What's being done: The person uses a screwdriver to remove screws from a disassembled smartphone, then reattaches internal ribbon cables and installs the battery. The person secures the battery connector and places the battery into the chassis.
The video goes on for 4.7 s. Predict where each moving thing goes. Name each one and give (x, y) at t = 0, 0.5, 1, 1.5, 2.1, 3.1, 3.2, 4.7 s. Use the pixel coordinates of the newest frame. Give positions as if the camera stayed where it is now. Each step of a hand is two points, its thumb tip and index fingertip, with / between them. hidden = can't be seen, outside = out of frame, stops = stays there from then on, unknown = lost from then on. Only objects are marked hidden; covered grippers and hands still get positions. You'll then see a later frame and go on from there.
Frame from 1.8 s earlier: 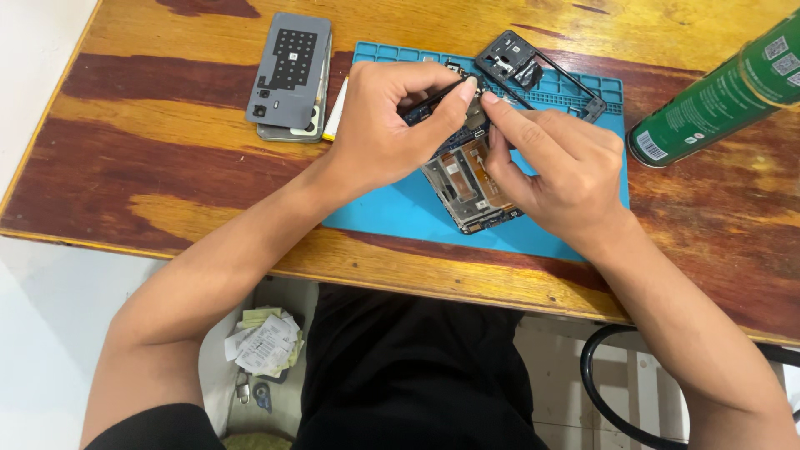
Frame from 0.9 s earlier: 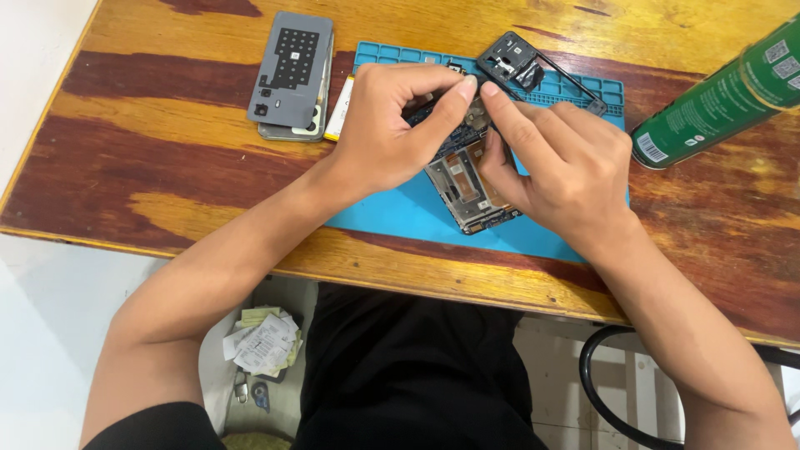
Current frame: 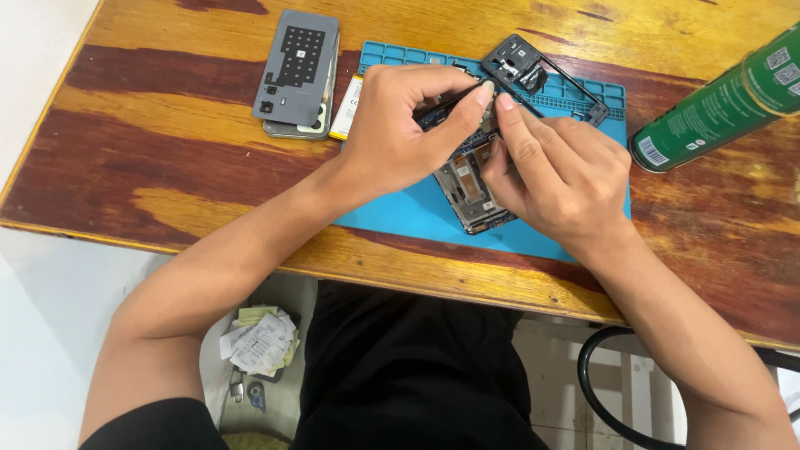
left hand: (487, 96)/(485, 97) (485, 97)/(485, 94) (485, 97)/(485, 94) (483, 98)/(482, 96) (486, 96)/(484, 91) (485, 96)/(475, 103) (484, 95)/(474, 103) (472, 85)/(468, 104)
right hand: (509, 128)/(505, 93) (505, 131)/(502, 95) (504, 132)/(502, 94) (505, 135)/(501, 97) (502, 127)/(506, 96) (495, 135)/(500, 102) (493, 140)/(502, 101) (507, 127)/(501, 120)

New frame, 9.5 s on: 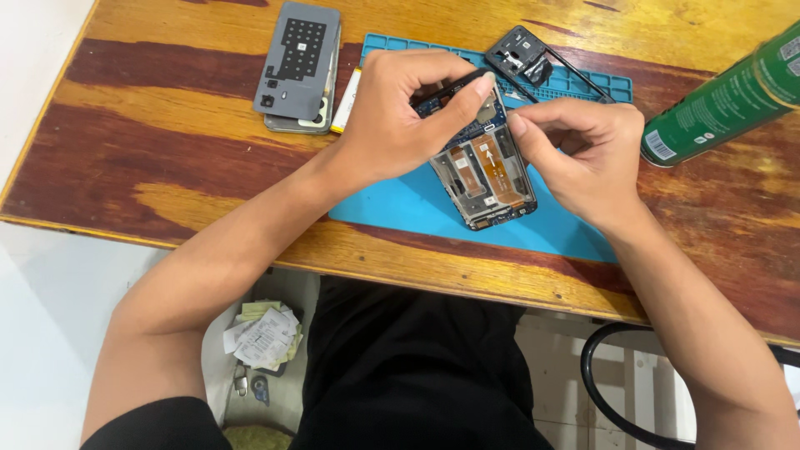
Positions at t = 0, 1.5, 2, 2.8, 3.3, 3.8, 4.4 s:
opened smartphone chassis: (476, 149) (462, 141) (459, 179) (469, 189) stops
white phone battery with yellow edges: (348, 103) (348, 103) (348, 103) (348, 103) (348, 103) (384, 113) (394, 112)
left hand: (487, 84)/(479, 89) (462, 51)/(433, 100) (436, 128)/(402, 127) (419, 190)/(410, 143) (399, 98)/(394, 61) (390, 147)/(375, 65) (387, 160)/(375, 69)
right hand: (515, 122)/(512, 118) (437, 208)/(490, 99) (461, 235)/(454, 144) (479, 199)/(484, 117) (538, 116)/(544, 97) (532, 121)/(538, 99) (523, 131)/(535, 100)

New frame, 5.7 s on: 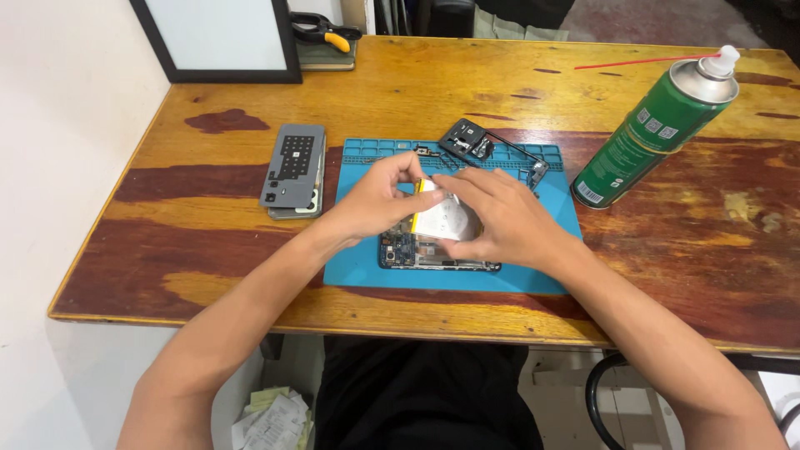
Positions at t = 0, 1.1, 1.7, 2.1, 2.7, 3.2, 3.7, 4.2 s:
white phone battery with yellow edges: (444, 212) (464, 223) (455, 236) (456, 241) (421, 245) (411, 251) (406, 250) (407, 263)
left hand: (441, 195)/(422, 191) (426, 286)/(440, 269) (422, 287)/(439, 270) (418, 280)/(426, 265) (393, 229)/(413, 218) (417, 229)/(430, 215) (412, 220)/(430, 212) (426, 203)/(423, 200)
right hand: (445, 247)/(437, 178) (460, 260)/(445, 200) (453, 228)/(441, 217) (460, 254)/(440, 219) (447, 263)/(433, 219) (447, 264)/(434, 222) (448, 263)/(440, 217) (460, 279)/(453, 263)

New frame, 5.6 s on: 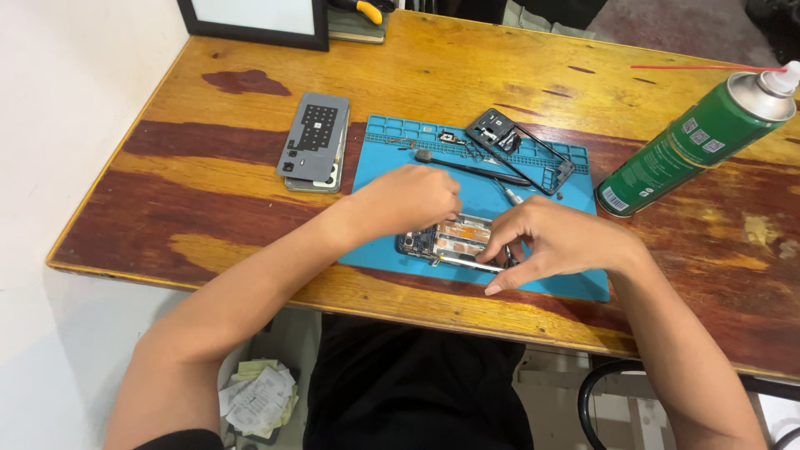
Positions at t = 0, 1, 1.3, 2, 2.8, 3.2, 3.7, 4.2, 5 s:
white phone battery with yellow edges: (471, 261) (471, 261) (471, 259) (473, 260) (472, 256) (472, 246) (476, 241) stops
right hand: (496, 297)/(486, 267) (494, 293)/(485, 265) (494, 292)/(485, 265) (495, 291)/(483, 264) (496, 290)/(478, 249) (490, 262)/(481, 243) (484, 229)/(478, 223) (488, 232)/(478, 223) (492, 234)/(486, 229)

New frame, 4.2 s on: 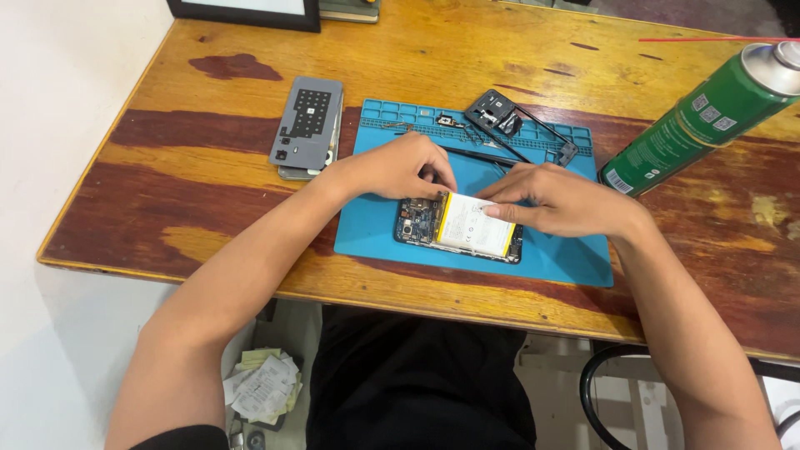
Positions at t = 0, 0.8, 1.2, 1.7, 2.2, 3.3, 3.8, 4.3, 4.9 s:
left hand: (442, 199)/(454, 193) (443, 198)/(455, 193) (442, 198)/(454, 193) (442, 198)/(456, 193) (455, 188)/(457, 190) (446, 224)/(448, 200) (445, 223)/(453, 195) (430, 208)/(439, 185) (401, 245)/(428, 188)
right hand: (489, 218)/(478, 209) (493, 220)/(486, 215) (493, 219)/(489, 213) (494, 222)/(490, 207) (491, 227)/(487, 206) (488, 248)/(493, 208) (483, 249)/(490, 206) (474, 206)/(478, 198) (472, 255)/(466, 199)

